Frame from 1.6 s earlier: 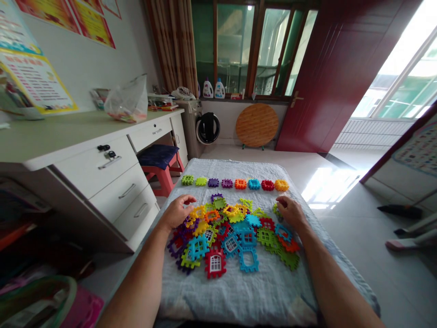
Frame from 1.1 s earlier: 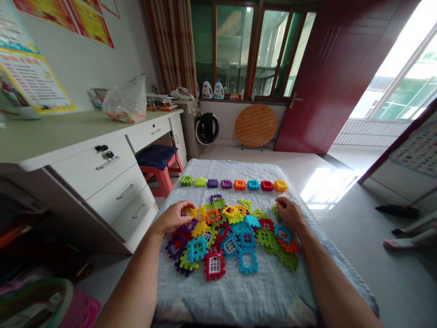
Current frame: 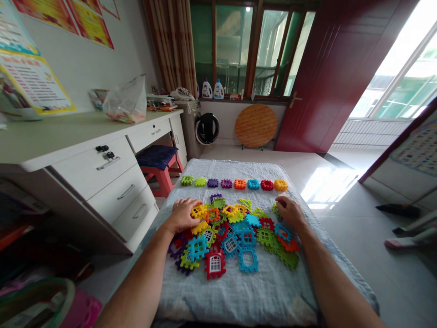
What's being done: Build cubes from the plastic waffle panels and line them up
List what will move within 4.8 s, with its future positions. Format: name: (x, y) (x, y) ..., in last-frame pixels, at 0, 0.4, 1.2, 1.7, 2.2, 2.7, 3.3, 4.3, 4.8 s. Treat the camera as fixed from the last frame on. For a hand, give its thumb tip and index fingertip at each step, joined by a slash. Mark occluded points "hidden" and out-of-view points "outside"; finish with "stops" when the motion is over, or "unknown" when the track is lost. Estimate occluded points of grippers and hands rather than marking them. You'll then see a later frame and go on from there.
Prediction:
yellow waffle frame panels: (198, 211) (202, 207) (190, 193) (184, 196) hidden hidden (185, 194) (194, 198) (200, 195)
left hand: (198, 219)/(202, 205) (204, 213)/(204, 200) (194, 201)/(191, 187) (183, 198)/(187, 198) (194, 213)/(203, 203) (200, 212)/(205, 206) (185, 194)/(186, 191) (193, 208)/(196, 199) (200, 204)/(202, 193)

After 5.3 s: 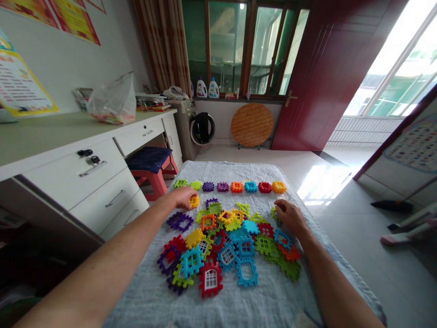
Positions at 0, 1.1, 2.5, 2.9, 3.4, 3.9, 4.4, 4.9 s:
yellow waffle frame panels: (194, 200) (211, 191) (257, 199) (258, 202) (258, 202) (281, 181) (279, 184) (278, 184)
left hand: (190, 207)/(195, 201) (208, 199)/(214, 190) (218, 208)/(216, 185) (183, 207)/(180, 201) (183, 209)/(181, 205) stops
right hand: (277, 207)/(274, 205) (279, 206)/(276, 204) (258, 206)/(256, 194) (257, 210)/(255, 196) (257, 211)/(257, 202) (282, 186)/(279, 176) (282, 190)/(277, 179) (282, 190)/(276, 180)

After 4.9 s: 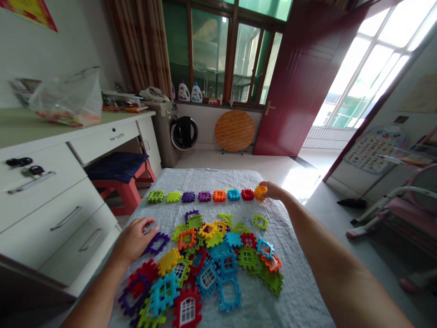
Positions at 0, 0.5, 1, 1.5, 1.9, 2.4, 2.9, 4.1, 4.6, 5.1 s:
red waffle panels: (249, 241) (249, 241) (249, 241) (247, 231) (247, 236) (247, 236) hidden (248, 214) (249, 230) (252, 230)
light blue solid waffle panel: (234, 240) (234, 240) (234, 240) (234, 240) (233, 238) (251, 223) (251, 230) stops
left hand: (158, 226)/(155, 222) (160, 226)/(156, 221) (166, 230)/(166, 223) stops
right hand: (264, 197)/(258, 187) (266, 198)/(265, 185) (250, 240)/(247, 231) (251, 229)/(245, 224) (239, 240)/(234, 237) (253, 224)/(250, 222) (235, 256)/(225, 242) (253, 215)/(252, 211) (253, 227)/(248, 224) (260, 221)/(257, 219)

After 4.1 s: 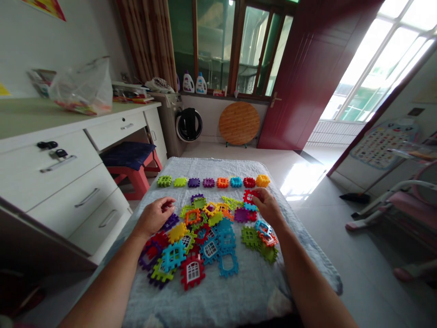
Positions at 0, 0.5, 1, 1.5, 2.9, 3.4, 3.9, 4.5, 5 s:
red waffle panels: (249, 197) (249, 211) (252, 211) (251, 213) (249, 212) (259, 209) (257, 212) (256, 187) (248, 179)
right hand: (253, 198)/(252, 195) (253, 209)/(248, 207) (259, 204)/(256, 203) (252, 208)/(251, 206) (247, 220)/(249, 214) (260, 217)/(257, 207) (254, 219)/(257, 209) (255, 196)/(255, 186) (249, 184)/(248, 177)

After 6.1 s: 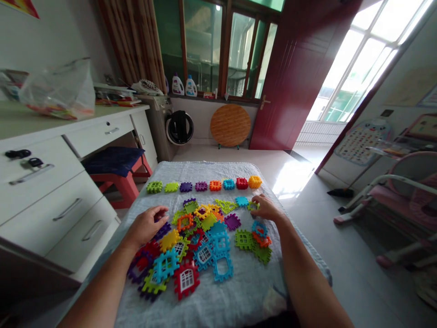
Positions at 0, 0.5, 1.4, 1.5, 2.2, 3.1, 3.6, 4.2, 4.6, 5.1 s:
green waffle window panels: (244, 240) (244, 240) (244, 240) (244, 239) (240, 212) (233, 221) (240, 214) (240, 218) stops
orange waffle frame panel: (262, 240) (262, 240) (260, 242) (259, 241) hidden hidden hidden hidden hidden (244, 220)
left hand: (169, 217)/(168, 212) (169, 216)/(168, 211) (169, 216)/(170, 211) (170, 216)/(170, 211) (170, 216)/(169, 212) (169, 216)/(169, 211) (169, 216)/(169, 212) (169, 216)/(169, 211) (170, 215)/(170, 211) (186, 212)/(187, 202)
right hand: (253, 213)/(252, 204) (250, 209)/(247, 201) (257, 265)/(245, 225) (257, 260)/(246, 229) (243, 210)/(241, 212) (240, 216)/(236, 210) (239, 220)/(237, 205) (239, 228)/(237, 213) (240, 224)/(237, 206) (238, 224)/(236, 202)

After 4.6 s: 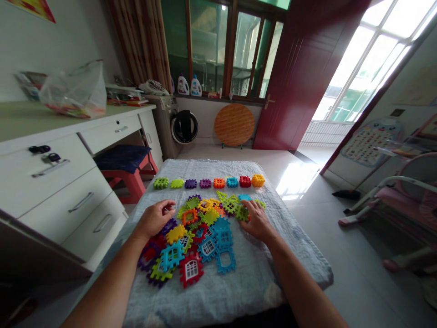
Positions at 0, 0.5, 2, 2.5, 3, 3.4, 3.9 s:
green waffle window panels: (242, 212) (240, 213) (228, 213) (228, 210) (230, 210) stops
left hand: (175, 210)/(175, 205) (191, 206)/(192, 197) (228, 219)/(231, 208) (226, 218)/(231, 204) (229, 216)/(234, 203) stops
right hand: (243, 220)/(240, 203) (241, 220)/(239, 198) (229, 222)/(230, 204) (228, 220)/(232, 200) (229, 219)/(232, 201) (235, 212)/(235, 204) (237, 212)/(237, 204)

